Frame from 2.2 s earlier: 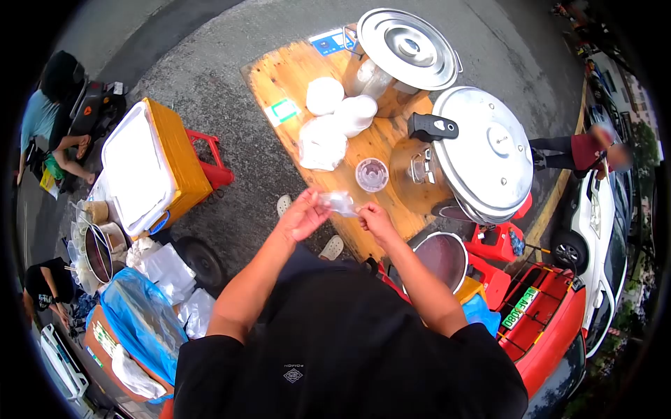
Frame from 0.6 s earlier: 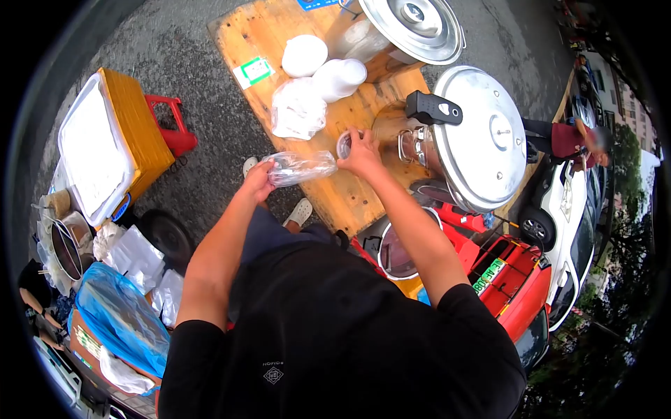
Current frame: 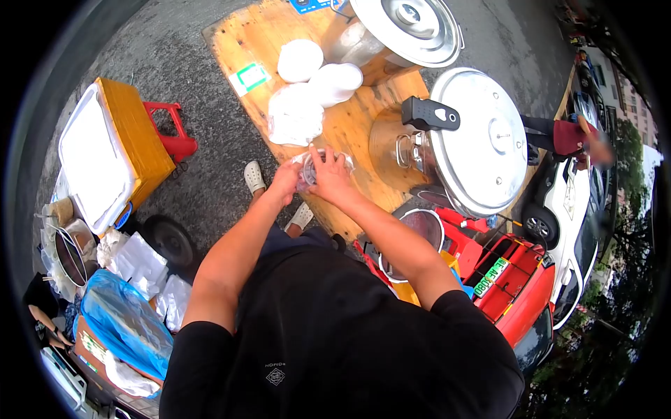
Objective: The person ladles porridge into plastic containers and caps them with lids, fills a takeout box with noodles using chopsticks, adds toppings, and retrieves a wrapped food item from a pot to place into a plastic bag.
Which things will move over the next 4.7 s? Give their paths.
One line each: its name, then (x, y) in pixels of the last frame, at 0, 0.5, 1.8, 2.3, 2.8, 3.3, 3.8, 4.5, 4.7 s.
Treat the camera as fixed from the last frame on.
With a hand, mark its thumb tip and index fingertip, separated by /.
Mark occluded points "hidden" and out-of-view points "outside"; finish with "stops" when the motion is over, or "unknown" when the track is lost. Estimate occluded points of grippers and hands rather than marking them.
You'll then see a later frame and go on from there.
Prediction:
clear plastic bag: (306, 170) (313, 173) (325, 171) (330, 178) (327, 182) (340, 179) (338, 183) (328, 176) (327, 176)
lidded plastic porridge container: (318, 171) (319, 174) (324, 170) (329, 175) (328, 181) (340, 177) (335, 184) (326, 177) (326, 177)
left hand: (301, 163)/(307, 160) (295, 172)/(298, 176) (316, 162)/(315, 163) (308, 184)/(306, 186) (328, 188)/(324, 182) (336, 184)/(335, 178) (343, 184)/(346, 180) (339, 157)/(342, 152) (337, 152)/(336, 148)
right hand: (313, 187)/(314, 150) (293, 118)/(294, 114) (343, 168)/(340, 169) (352, 181)/(351, 177) (330, 179)/(332, 171) (337, 185)/(332, 173) (338, 167)/(332, 162) (332, 177)/(327, 179) (326, 171)/(327, 181)

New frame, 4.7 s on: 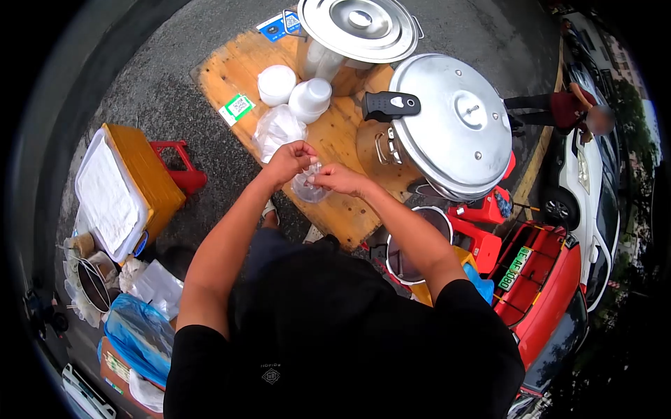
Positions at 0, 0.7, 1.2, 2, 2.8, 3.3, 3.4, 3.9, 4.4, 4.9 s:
clear plastic bag: (310, 183) (317, 185) (313, 184) (312, 195) (317, 197) (321, 199) (320, 195) (317, 189) (318, 189) (241, 104)
lidded plastic porridge container: (310, 185) (316, 186) (313, 184) (312, 195) (317, 199) (321, 202) (321, 197) (317, 189) (318, 189) (241, 105)
left hand: (315, 160)/(314, 157) (315, 180)/(316, 175) (288, 176)/(287, 167) (274, 179)/(277, 175) (321, 183)/(318, 179) (320, 176)/(323, 184) (313, 177)/(315, 178) (302, 191)/(300, 192) (303, 193)/(300, 193) (222, 208)/(225, 210)
right hand: (309, 180)/(312, 188) (323, 186)/(330, 180) (338, 191)/(344, 194) (339, 199)/(344, 199) (324, 192)/(325, 186) (321, 192)/(325, 203) (317, 190)/(321, 198) (339, 184)/(338, 185) (314, 191)/(321, 192) (238, 75)/(243, 79)

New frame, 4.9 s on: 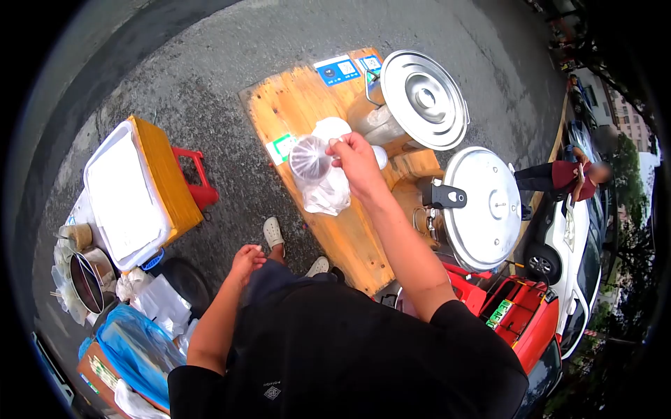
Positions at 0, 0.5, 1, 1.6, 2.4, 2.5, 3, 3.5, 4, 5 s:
clear plastic bag: (310, 158) (318, 85) (328, 88) stops
lidded plastic porridge container: (310, 159) (318, 86) (329, 89) stops
long-handled metal ladle: hidden hidden hidden (408, 311) (411, 296) (413, 296) (417, 317) (415, 307) (435, 329) (444, 338)
clear plastic container: hidden hidden hidden hidden (398, 318) (404, 325) (402, 319) (398, 303) (420, 306) (436, 313)
left hand: (259, 247)/(259, 249) (229, 250)/(230, 252) (315, 160)/(315, 150) (382, 171)/(394, 152) (383, 291)/(382, 280) (387, 298)/(388, 290) (394, 299)/(387, 291) (390, 279)/(384, 276) (416, 290)/(411, 286) (433, 294)/(434, 301)
right hand: (331, 140)/(335, 144) (318, 70)/(320, 70) (331, 187)/(332, 181) (405, 324)/(411, 324) (408, 296)/(409, 300) (410, 295)/(410, 300) (408, 329)/(406, 332) (401, 326)/(400, 331) (423, 357)/(419, 363) (429, 369)/(428, 373)

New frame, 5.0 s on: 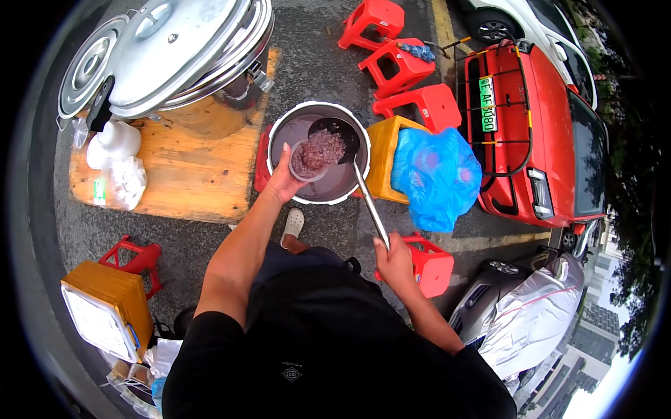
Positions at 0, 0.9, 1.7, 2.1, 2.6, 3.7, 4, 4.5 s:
long-handled metal ladle: (360, 180) (355, 170) (272, 178) hidden hidden (305, 178) (311, 170) (352, 165)
clear plastic container: (307, 161) (285, 165) (182, 182) (157, 184) (152, 162) (158, 158) stops
clear plastic container: hidden hidden hidden hidden hidden hidden (76, 157) (196, 259)
left hand: (285, 144)/(312, 147) (254, 148)/(283, 147) (149, 179)/(176, 168) (135, 175)/(157, 163) (130, 192)/(139, 190) (96, 141)/(87, 126) (81, 162)/(72, 153) (173, 239)/(190, 230)
right hand: (378, 240)/(386, 244) (366, 211)/(375, 217) (266, 198)/(271, 176) (152, 202)/(132, 167) (150, 179)/(137, 147) (304, 190)/(315, 187) (307, 175)/(306, 179) (363, 190)/(368, 189)

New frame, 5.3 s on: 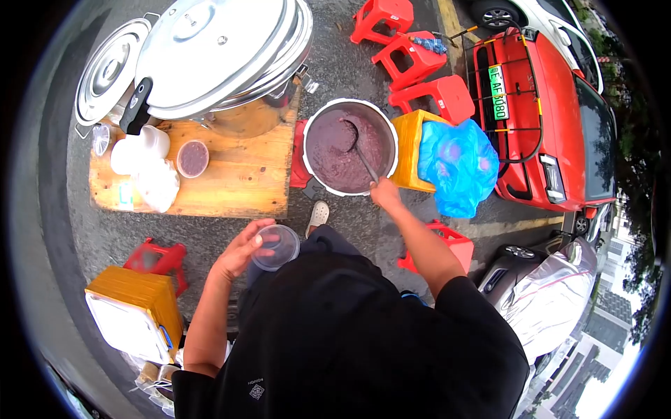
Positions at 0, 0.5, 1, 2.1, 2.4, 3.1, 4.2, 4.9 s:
long-handled metal ladle: (362, 157) (352, 165) (367, 163) (395, 171) (394, 174) (378, 164) (311, 177) (311, 177)
clear plastic container: (274, 247) (284, 248) (288, 195) (342, 161) (343, 164) (313, 166) (236, 176) (230, 165)
left hand: (262, 237)/(273, 222) (274, 236)/(282, 225) (272, 183)/(281, 178) (323, 147)/(342, 149) (323, 149)/(344, 152) (286, 157)/(313, 153) (206, 170)/(232, 158) (129, 164)/(118, 155)
right hand: (372, 184)/(378, 185) (355, 174)/(359, 175) (383, 198)/(387, 205) (415, 227)/(421, 223) (415, 232)/(418, 229) (392, 193)/(401, 190) (227, 198)/(211, 155) (218, 186)/(214, 143)

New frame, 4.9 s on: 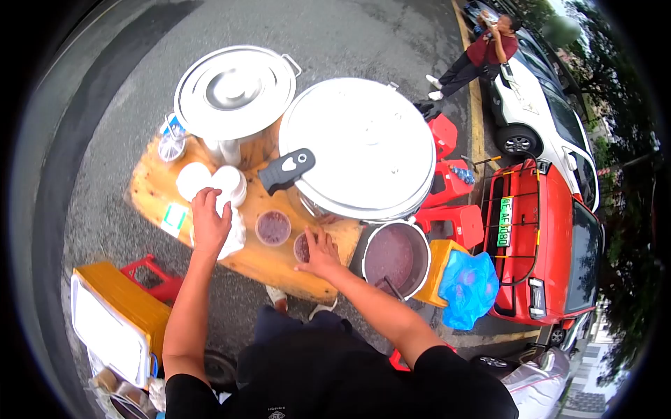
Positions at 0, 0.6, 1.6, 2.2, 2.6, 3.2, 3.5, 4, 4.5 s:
long-handled metal ladle: (391, 286) (392, 285) (403, 276) (410, 299) (417, 274) (404, 280) (416, 278) (441, 290) (445, 294)
clear plastic container: hidden hidden (295, 325) (337, 343) (345, 339) (358, 341) (360, 311) (382, 271) (397, 270)
left hand: (226, 207)/(219, 191) (238, 188)/(235, 164) (278, 312)/(287, 299) (334, 336)/(336, 320) (345, 327)/(344, 317) (358, 328)/(355, 320) (355, 298)/(353, 293) (380, 257)/(370, 259) (389, 255)/(391, 257)
right hand: (300, 266)/(310, 227) (393, 295)/(399, 290) (403, 293)/(403, 300) (406, 303)/(408, 304) (412, 293)/(414, 295) (397, 290)/(395, 295) (411, 301)/(412, 306) (443, 317)/(442, 323) (446, 327)/(444, 332)

